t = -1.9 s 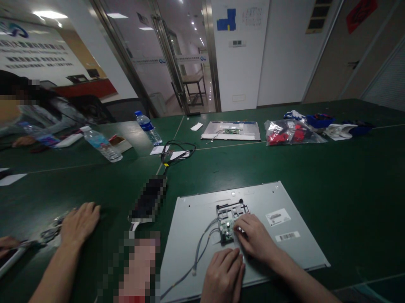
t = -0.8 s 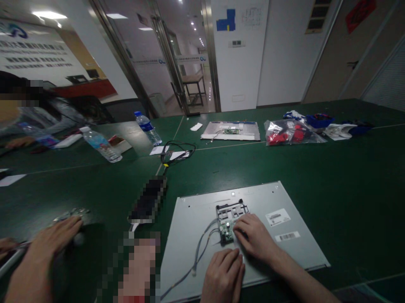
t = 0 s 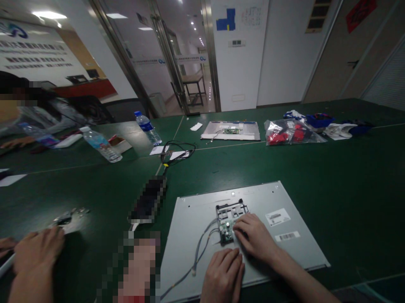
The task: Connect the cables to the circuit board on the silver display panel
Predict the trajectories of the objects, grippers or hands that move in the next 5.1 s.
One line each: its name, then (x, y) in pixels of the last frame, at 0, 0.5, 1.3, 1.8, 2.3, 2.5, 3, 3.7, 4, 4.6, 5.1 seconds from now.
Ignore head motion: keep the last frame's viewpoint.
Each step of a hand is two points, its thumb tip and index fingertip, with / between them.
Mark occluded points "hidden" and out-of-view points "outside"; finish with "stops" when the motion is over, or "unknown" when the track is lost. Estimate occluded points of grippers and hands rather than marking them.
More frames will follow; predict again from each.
left hand: (239, 267)/(247, 258) (238, 267)/(247, 258) (209, 261)/(202, 232) (210, 256)/(201, 229) (225, 242)/(218, 213) (226, 239)/(221, 210) (225, 236)/(223, 209) (238, 258)/(242, 246) (240, 262)/(247, 252) (238, 258)/(244, 252) (238, 260)/(244, 253)
right hand: (238, 232)/(234, 233) (240, 228)/(236, 228) (286, 241)/(288, 218) (286, 234)/(287, 214) (264, 255)/(261, 246) (265, 255)/(261, 248) (264, 252)/(261, 247) (260, 250)/(256, 238) (245, 236)/(236, 225) (236, 230)/(234, 232) (236, 228)/(234, 231)

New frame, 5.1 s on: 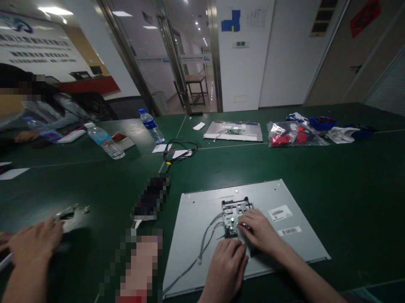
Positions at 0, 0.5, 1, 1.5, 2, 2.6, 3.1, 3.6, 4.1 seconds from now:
gray wire cable with connectors: (203, 242) (203, 242) (203, 242) (203, 242) (203, 242) (203, 242) (203, 242) (219, 217) (218, 215)
left hand: (244, 258)/(249, 251) (243, 259)/(250, 249) (244, 258)/(250, 248) (244, 256)/(251, 246) (244, 255)/(251, 243) (243, 255)/(251, 241) (243, 254)/(251, 242) (222, 235)/(223, 228) (219, 230)/(221, 228)
right hand: (242, 226)/(239, 229) (243, 226)/(240, 229) (246, 230)/(241, 234) (243, 232)/(240, 233) (244, 231)/(239, 227) (245, 232)/(235, 224) (245, 230)/(235, 222) stops

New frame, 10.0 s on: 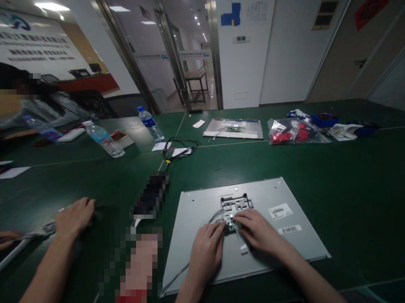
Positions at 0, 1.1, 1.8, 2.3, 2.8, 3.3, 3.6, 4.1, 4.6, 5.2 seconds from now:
white flat ribbon cable: (242, 241) (241, 235) (241, 233) (241, 234) (241, 235) (242, 237) (241, 238) (240, 234) stops
gray wire cable with connectors: (213, 218) (201, 243) stops
left hand: (221, 236)/(227, 224) (242, 256)/(250, 244) (243, 257)/(251, 245) (244, 257)/(252, 248) (243, 257)/(252, 247) (243, 257)/(251, 248) (243, 257)/(251, 247) (240, 255)/(247, 241) stops
right hand: (243, 230)/(232, 221) (242, 231)/(232, 221) (243, 227)/(234, 222) (245, 225)/(241, 231) (242, 228)/(235, 229) (240, 231)/(234, 227) stops

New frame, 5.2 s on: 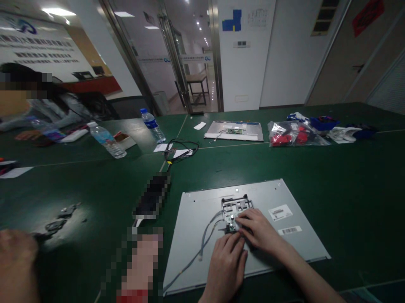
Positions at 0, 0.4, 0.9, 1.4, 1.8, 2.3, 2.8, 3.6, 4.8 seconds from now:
white flat ribbon cable: (241, 231) (241, 231) (241, 231) (241, 234) (241, 232) (240, 232) (241, 233) (243, 238) (244, 243)
left hand: (242, 253)/(248, 240) (243, 253)/(250, 241) (244, 254)/(250, 244) (242, 253)/(250, 244) (242, 254)/(249, 243) (242, 254)/(249, 244) (243, 254)/(250, 245) (246, 255)/(251, 251) (245, 256)/(248, 263)

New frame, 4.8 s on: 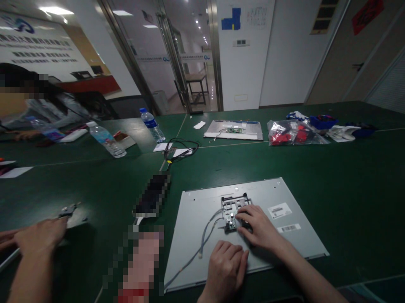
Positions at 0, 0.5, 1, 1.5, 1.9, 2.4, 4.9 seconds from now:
left hand: (245, 253)/(247, 260) (244, 252)/(249, 255) (245, 254)/(251, 253) (245, 256)/(252, 250) (242, 260)/(249, 253) (214, 284)/(221, 271) outside/(261, 262)
right hand: (242, 228)/(235, 218) (242, 225)/(236, 218) (242, 225)/(236, 220) (243, 224)/(236, 214) (250, 219)/(244, 208) (284, 248)/(285, 226) unknown

